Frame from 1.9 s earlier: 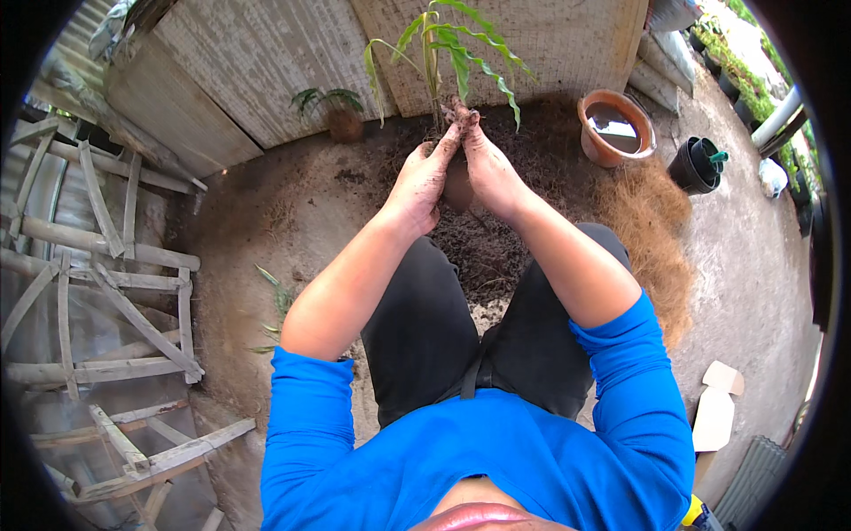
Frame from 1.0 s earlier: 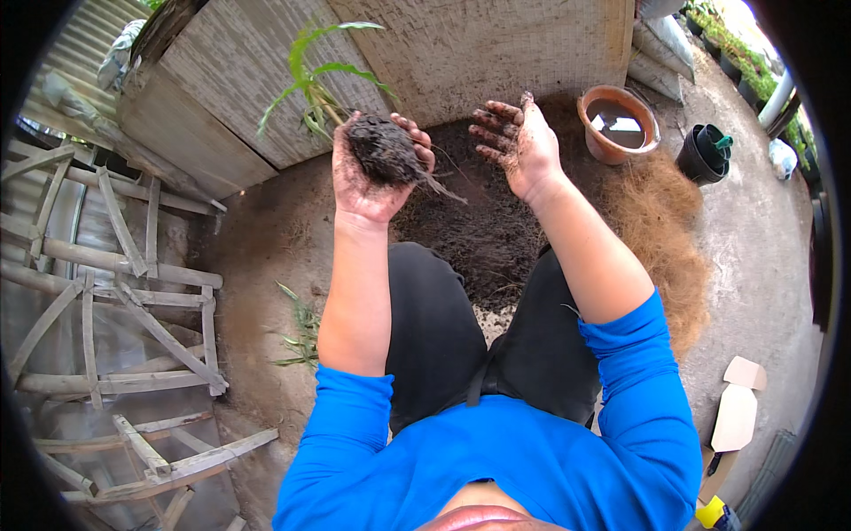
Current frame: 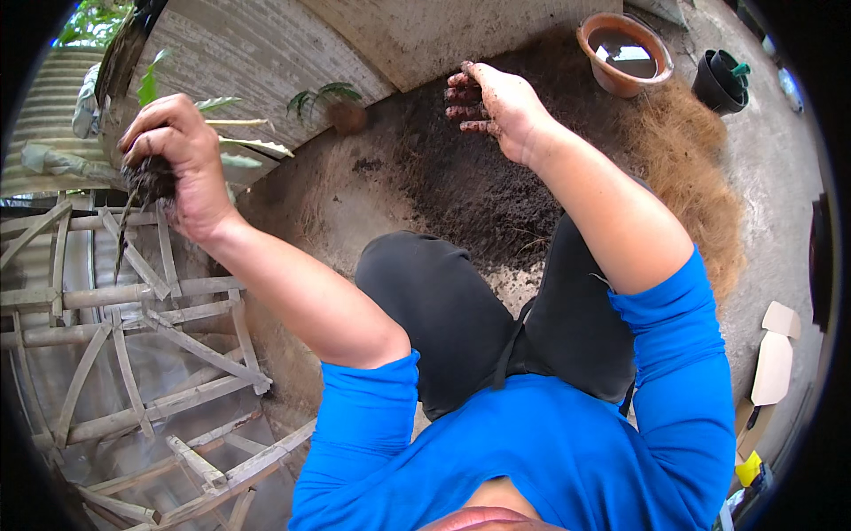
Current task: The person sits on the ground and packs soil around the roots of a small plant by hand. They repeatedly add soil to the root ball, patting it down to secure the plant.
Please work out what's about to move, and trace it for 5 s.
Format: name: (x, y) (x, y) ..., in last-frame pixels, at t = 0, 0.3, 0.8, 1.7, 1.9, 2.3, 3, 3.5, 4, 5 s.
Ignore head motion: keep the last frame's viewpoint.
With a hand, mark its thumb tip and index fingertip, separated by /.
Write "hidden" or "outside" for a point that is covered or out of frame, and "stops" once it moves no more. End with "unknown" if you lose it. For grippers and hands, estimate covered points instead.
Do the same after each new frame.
long-leaved green plant with soil root ball: (149, 177) (193, 206) (265, 173) (314, 182) (318, 189) (311, 182) (326, 188) (353, 300) (326, 309) (363, 116)
left hand: (135, 144)/(139, 129) (178, 177)/(182, 158) (247, 163)/(256, 142) (294, 176)/(314, 160) (291, 181)/(313, 167) (278, 173)/(299, 161) (318, 175)/(313, 177) (329, 300)/(332, 296) (298, 316)/(307, 309) (332, 99)/(346, 101)
right hand: (467, 65)/(452, 83) (469, 66)/(457, 85) (462, 80)/(452, 101) (468, 88)/(458, 110) (478, 80)/(466, 102) (484, 77)/(470, 99) (493, 80)/(479, 101) (507, 80)/(492, 99) (529, 69)/(512, 87) (477, 74)/(472, 87)

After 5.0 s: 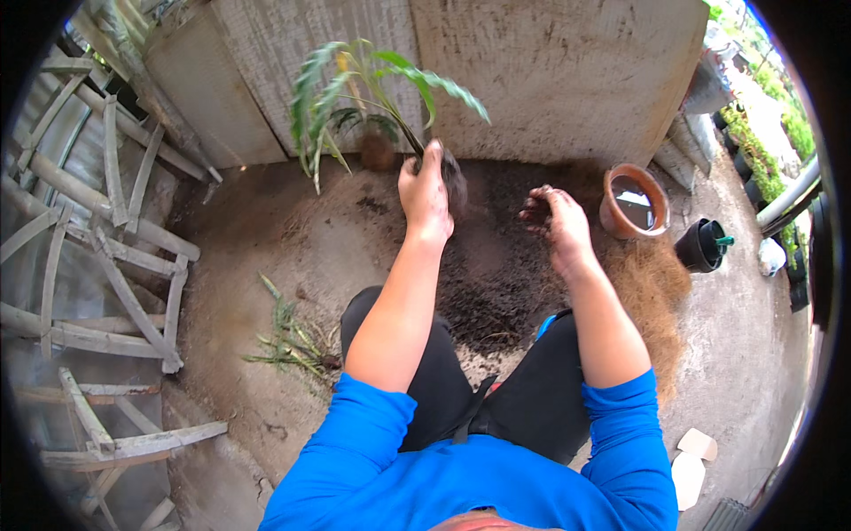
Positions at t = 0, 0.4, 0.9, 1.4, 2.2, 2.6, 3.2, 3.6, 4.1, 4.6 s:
long-leaved green plant with soil root ball: (445, 173) (506, 200) (507, 207) (512, 212) (503, 208) (523, 191) (517, 203) (522, 207) (517, 213) (515, 216)
left hand: (432, 143)/(436, 151) (506, 178)/(502, 190) (493, 182)/(502, 202) (493, 181)/(502, 201) (477, 180)/(496, 186) (459, 171)/(475, 162) (494, 190)/(503, 167) (501, 207)/(510, 173) (495, 207)/(507, 189) (498, 192)/(508, 183)
right hand: (547, 187)/(536, 194) (529, 187)/(513, 183) (520, 191)/(498, 193) (529, 188)/(502, 190) (518, 189)/(497, 190) (513, 178)/(516, 181) (534, 174)/(519, 179) (552, 179)/(517, 176) (541, 189)/(513, 184) (537, 191)/(514, 188)

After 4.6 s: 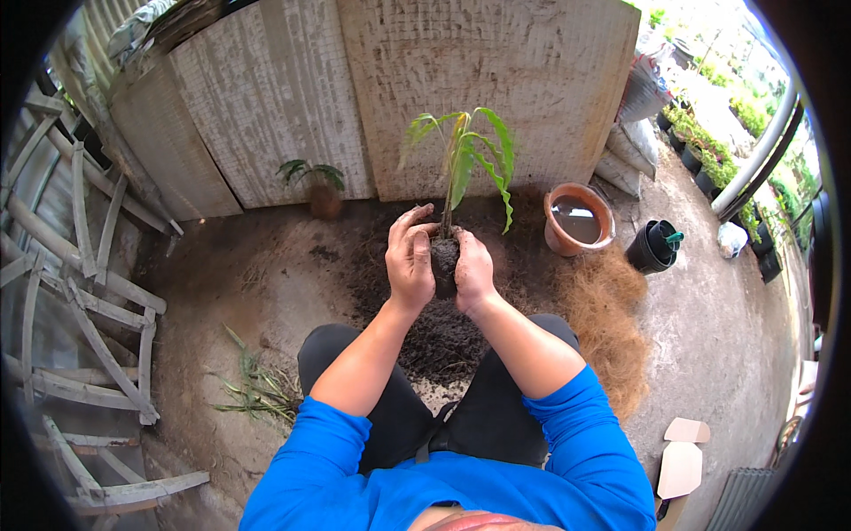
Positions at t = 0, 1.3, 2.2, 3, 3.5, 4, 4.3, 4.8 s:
left hand: (423, 234)/(434, 224) (410, 242)/(429, 241) (401, 251)/(422, 237) (403, 253)/(423, 246) (399, 254)/(422, 249) (401, 255)/(423, 253) (402, 254)/(424, 245) (403, 255)/(425, 241)
right hand: (464, 227)/(442, 227) (455, 233)/(438, 235) (441, 247)/(431, 236) (447, 238)/(432, 238) stops

